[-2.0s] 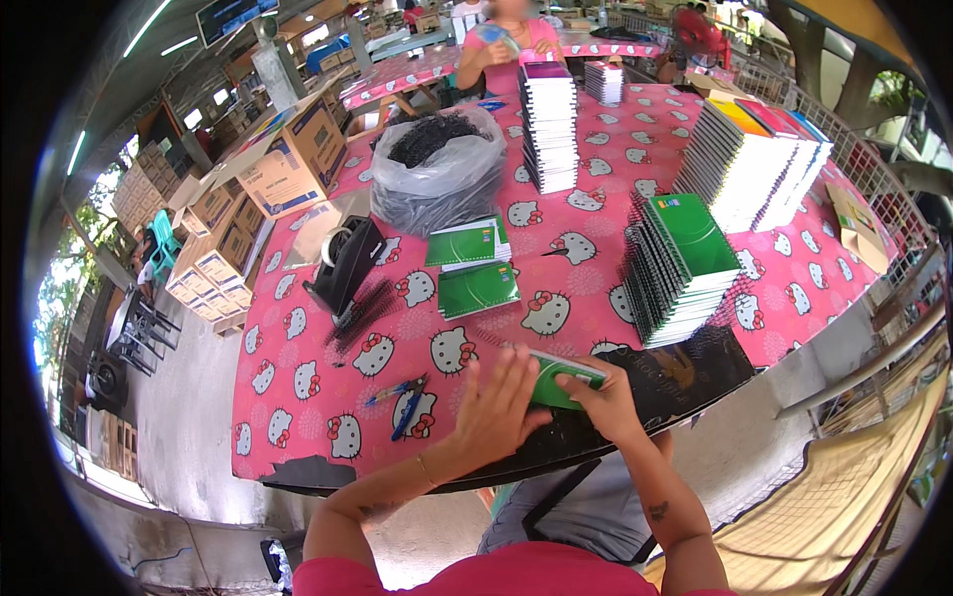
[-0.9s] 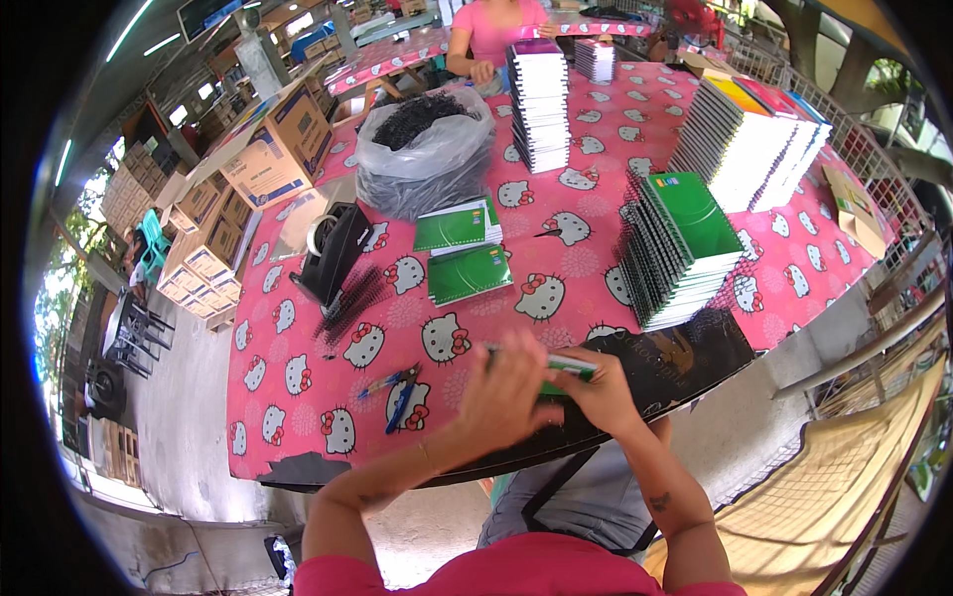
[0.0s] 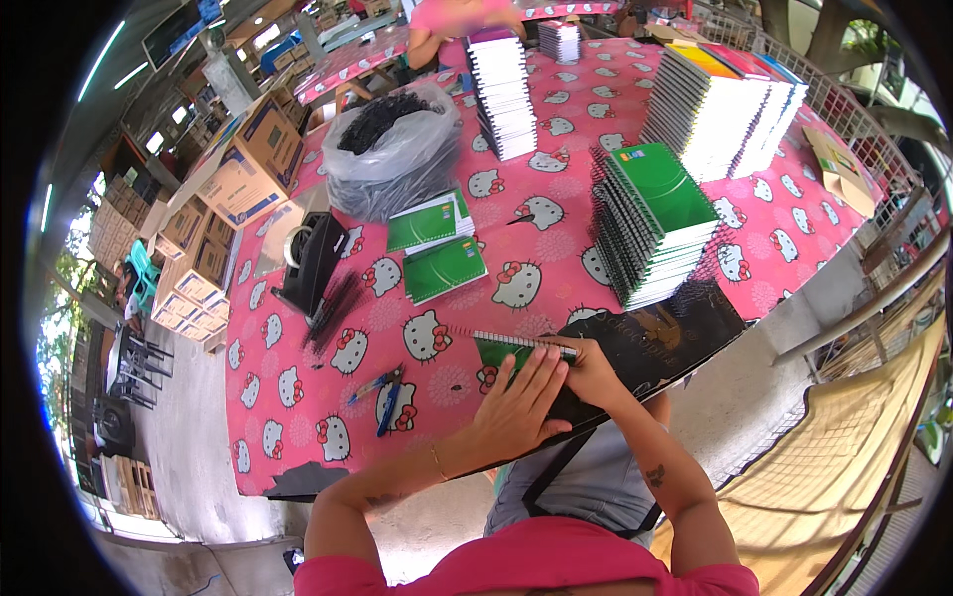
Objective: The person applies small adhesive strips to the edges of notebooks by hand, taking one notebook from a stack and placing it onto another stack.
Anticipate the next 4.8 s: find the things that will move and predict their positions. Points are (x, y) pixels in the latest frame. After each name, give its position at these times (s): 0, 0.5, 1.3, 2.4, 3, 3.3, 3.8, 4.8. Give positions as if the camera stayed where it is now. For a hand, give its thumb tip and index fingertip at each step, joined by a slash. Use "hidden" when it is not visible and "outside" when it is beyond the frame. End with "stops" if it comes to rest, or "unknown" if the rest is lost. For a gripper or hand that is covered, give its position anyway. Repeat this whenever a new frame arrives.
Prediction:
green notebook: (521, 355) (552, 356) (560, 363) (662, 183) stops
green notebook: (444, 268) (444, 268) (444, 268) (438, 263) (519, 347) (524, 343) (522, 344) (533, 350)
black spiral coil: hidden hidden hidden hidden (334, 305) (424, 321) (450, 338) (467, 339)
left hand: (570, 413)/(558, 349) (552, 363)/(554, 337) (552, 365)/(558, 349) (438, 299)/(443, 282) (341, 313)/(335, 304) (429, 333)/(431, 326) (454, 346)/(455, 332) (465, 342)/(470, 333)
right hand: (545, 363)/(536, 348) (549, 369)/(542, 347) (576, 354)/(583, 345) (621, 336)/(628, 304) (535, 348)/(531, 323) (535, 351)/(528, 335) (535, 353)/(527, 338) (545, 361)/(533, 342)

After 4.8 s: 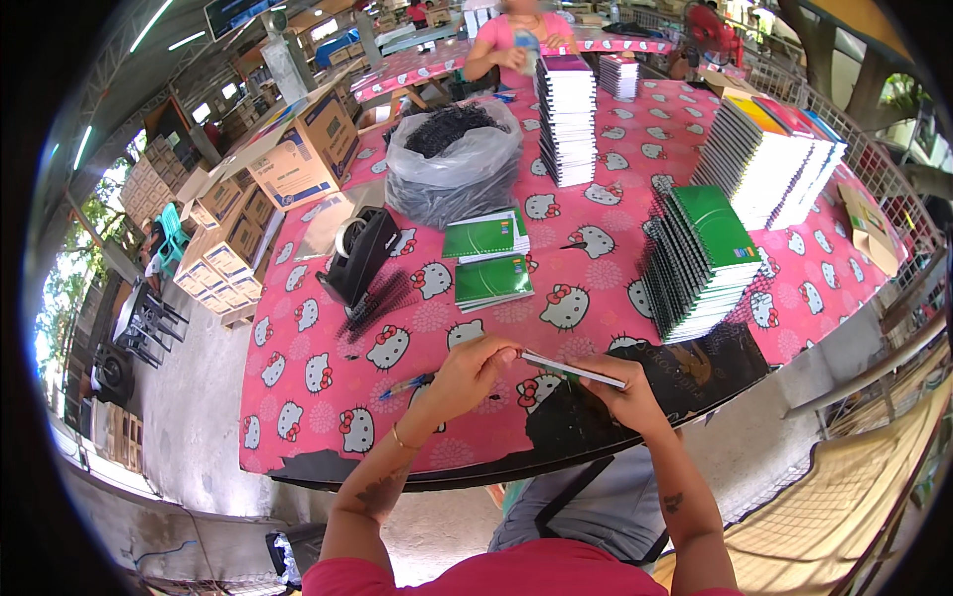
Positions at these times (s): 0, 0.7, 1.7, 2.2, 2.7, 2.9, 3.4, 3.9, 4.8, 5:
green notebook: (573, 371) (574, 372) (567, 374) (571, 375) (576, 364) (574, 364) (556, 366) (575, 373) (730, 220) (724, 225)
black spiral coil: (514, 352) (518, 354) (529, 343) (547, 354) (564, 356) (568, 355) (553, 355) (586, 360) hidden hidden
left hand: (512, 354)/(517, 347) (528, 365)/(531, 347) (563, 381)/(539, 316) (584, 397)/(558, 327) (576, 388)/(574, 342) (579, 385)/(578, 338) (594, 404)/(586, 342) (578, 364)/(580, 356) (715, 184)/(725, 151) (700, 177)/(701, 152)
right hand: (584, 382)/(575, 363) (588, 381)/(579, 361) (573, 376)/(567, 360) (575, 381)/(566, 361) (571, 371)/(563, 352) (569, 375)/(564, 356) (571, 377)/(563, 356) (603, 372)/(599, 357) (742, 229)/(752, 179) (735, 219)/(742, 184)

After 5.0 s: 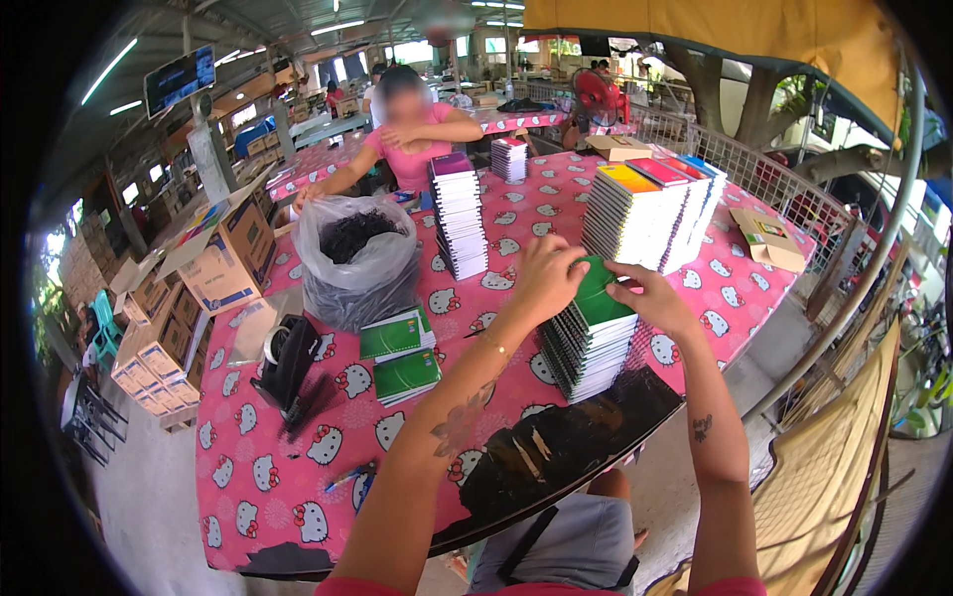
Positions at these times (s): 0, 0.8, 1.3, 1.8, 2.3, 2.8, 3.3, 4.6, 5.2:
green notebook: (407, 374) (497, 428) (493, 430) (490, 431) (489, 433) (487, 442) (487, 448) (486, 453) (507, 435)
black spiral coil: hidden hidden (318, 388) (411, 419) (414, 432) (409, 434) (417, 441) (446, 438) (477, 430)
left hand: (571, 255)/(569, 233) (457, 432)/(464, 417) (329, 397)/(324, 390) (418, 430)/(412, 407) (423, 438)/(421, 431) (420, 438)/(418, 432) (432, 446)/(427, 432) (489, 452)/(454, 404) (511, 462)/(481, 411)
right hand: (609, 283)/(614, 250) (495, 436)/(488, 409) (497, 437)/(494, 422) (493, 440)/(486, 426) (495, 440)/(490, 428) (492, 449)/(486, 439) (489, 453)/(484, 444) (483, 451)/(477, 439) (493, 446)/(485, 430)

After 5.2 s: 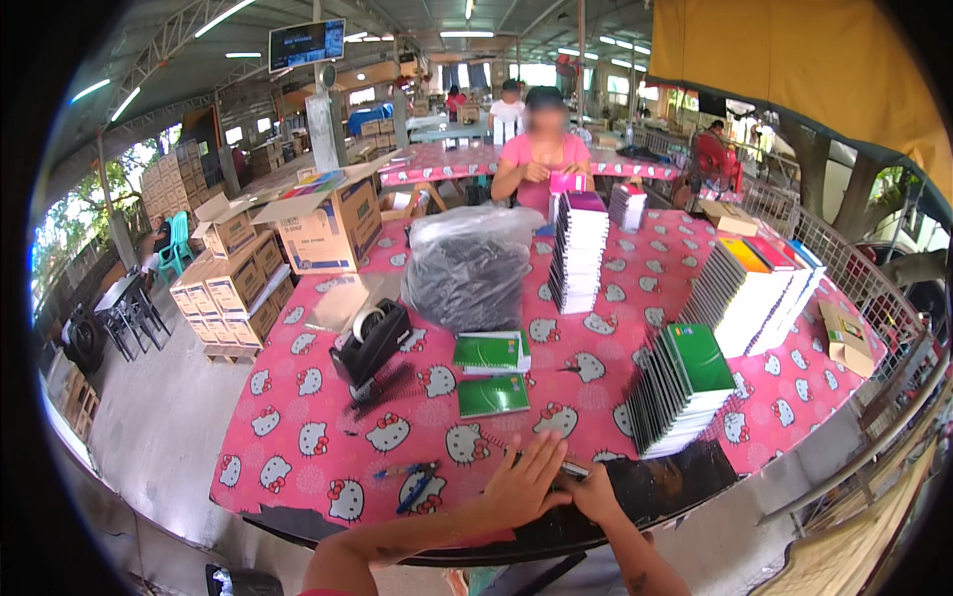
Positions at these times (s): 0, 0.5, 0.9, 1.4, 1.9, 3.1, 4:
green notebook: (566, 472) (564, 466) (557, 467) (553, 463) (533, 457) (577, 472) (689, 353)
black spiral coil: (548, 460) (549, 459) (544, 459) (543, 456) (535, 450) (581, 462) hidden
left hand: (570, 498)/(558, 444) (567, 488)/(555, 441) (557, 478)/(553, 456) (550, 470)/(553, 440) (564, 507)/(557, 455) (568, 466)/(567, 455) (678, 347)/(649, 332)
right hand: (554, 479)/(551, 462) (547, 477)/(543, 460) (544, 475)/(541, 462) (542, 472)/(540, 458) (547, 467)/(544, 449) (593, 458)/(602, 448) (710, 335)/(700, 324)

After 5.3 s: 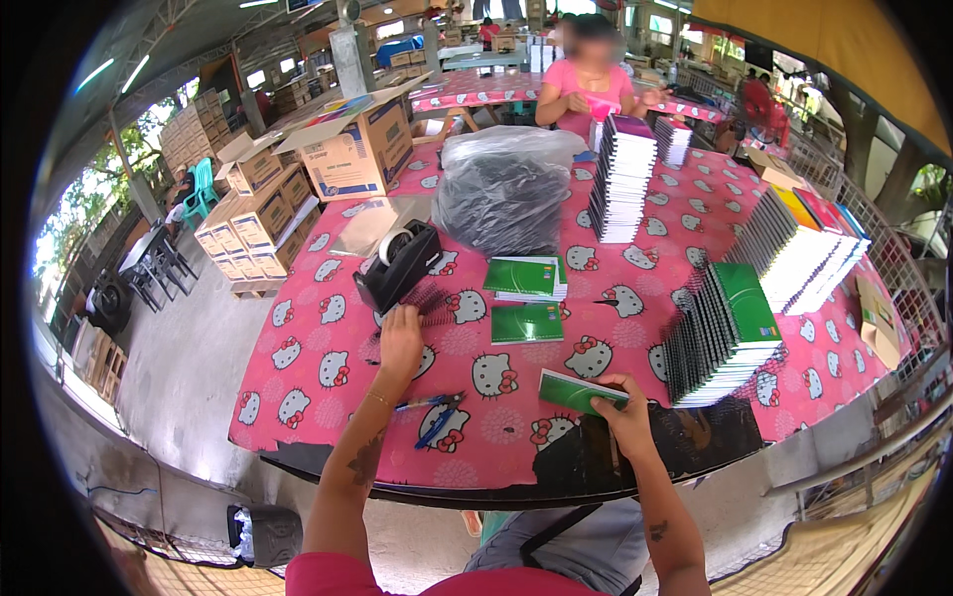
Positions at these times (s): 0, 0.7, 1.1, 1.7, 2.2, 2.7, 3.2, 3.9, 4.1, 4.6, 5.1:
green notebook: (581, 395) (574, 398) (573, 399) (573, 408) (566, 416) (569, 409) (571, 410) (578, 413) (580, 417) stops
black spiral coil: (412, 307) (524, 391) (505, 381) (514, 380) (516, 394) (523, 379) (532, 374) (547, 380) (551, 382) (562, 397) (568, 405)
left hand: (417, 323)/(415, 309) (533, 390)/(528, 365) (506, 389)/(511, 372) (521, 391)/(521, 378) (525, 403)/(527, 388) (544, 410)/(532, 366) (548, 394)/(550, 361) (559, 437)/(551, 383) (564, 442)/(553, 384) (580, 441)/(563, 375) (572, 422)/(570, 386)
right hand: (593, 399)/(598, 384) (583, 408)/(580, 392) (583, 408)/(581, 394) (587, 413)/(583, 401) (581, 420)/(576, 408) (577, 415)/(577, 402) (583, 414)/(583, 401) (582, 419)/(582, 406) (584, 417)/(583, 406) (574, 429)/(573, 415) (575, 427)/(575, 414)

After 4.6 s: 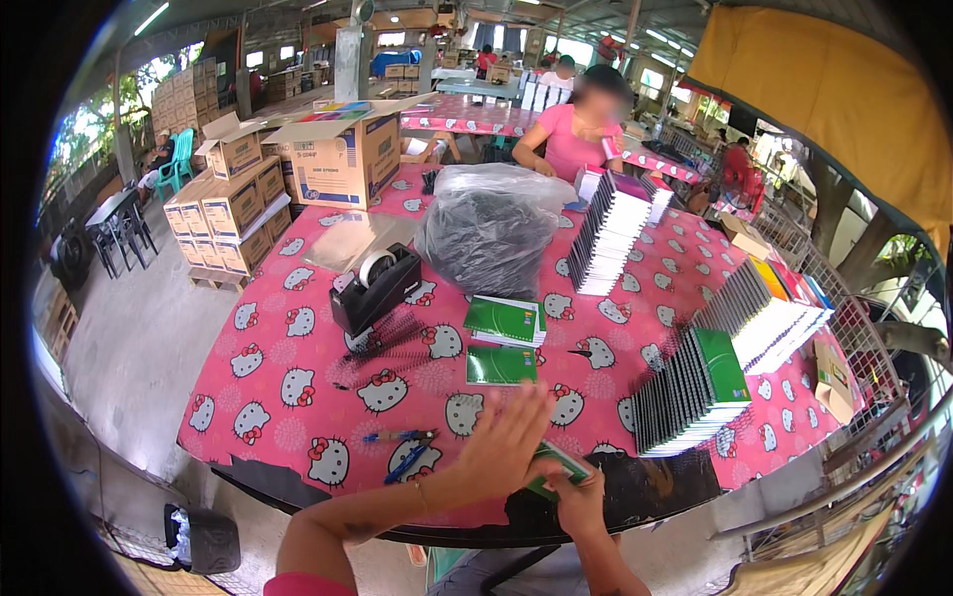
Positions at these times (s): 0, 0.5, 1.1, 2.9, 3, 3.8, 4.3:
green notebook: (557, 468) (555, 467) (534, 453) (550, 451) (550, 451) (731, 363) (729, 366)
black spiral coil: (539, 443) (543, 450) (540, 439) (558, 447) (558, 446) hidden hidden
left hand: (555, 485)/(542, 421) (545, 466)/(546, 432) (555, 490)/(555, 436) (557, 454)/(559, 441) (556, 455)/(558, 442) (719, 332)/(731, 310) (546, 347)/(546, 335)
right hand: (546, 473)/(544, 459) (545, 470)/(545, 458) (547, 467)/(544, 455) (571, 451)/(567, 447) (571, 452)/(568, 447) (739, 376)/(750, 339) (740, 404)/(754, 376)

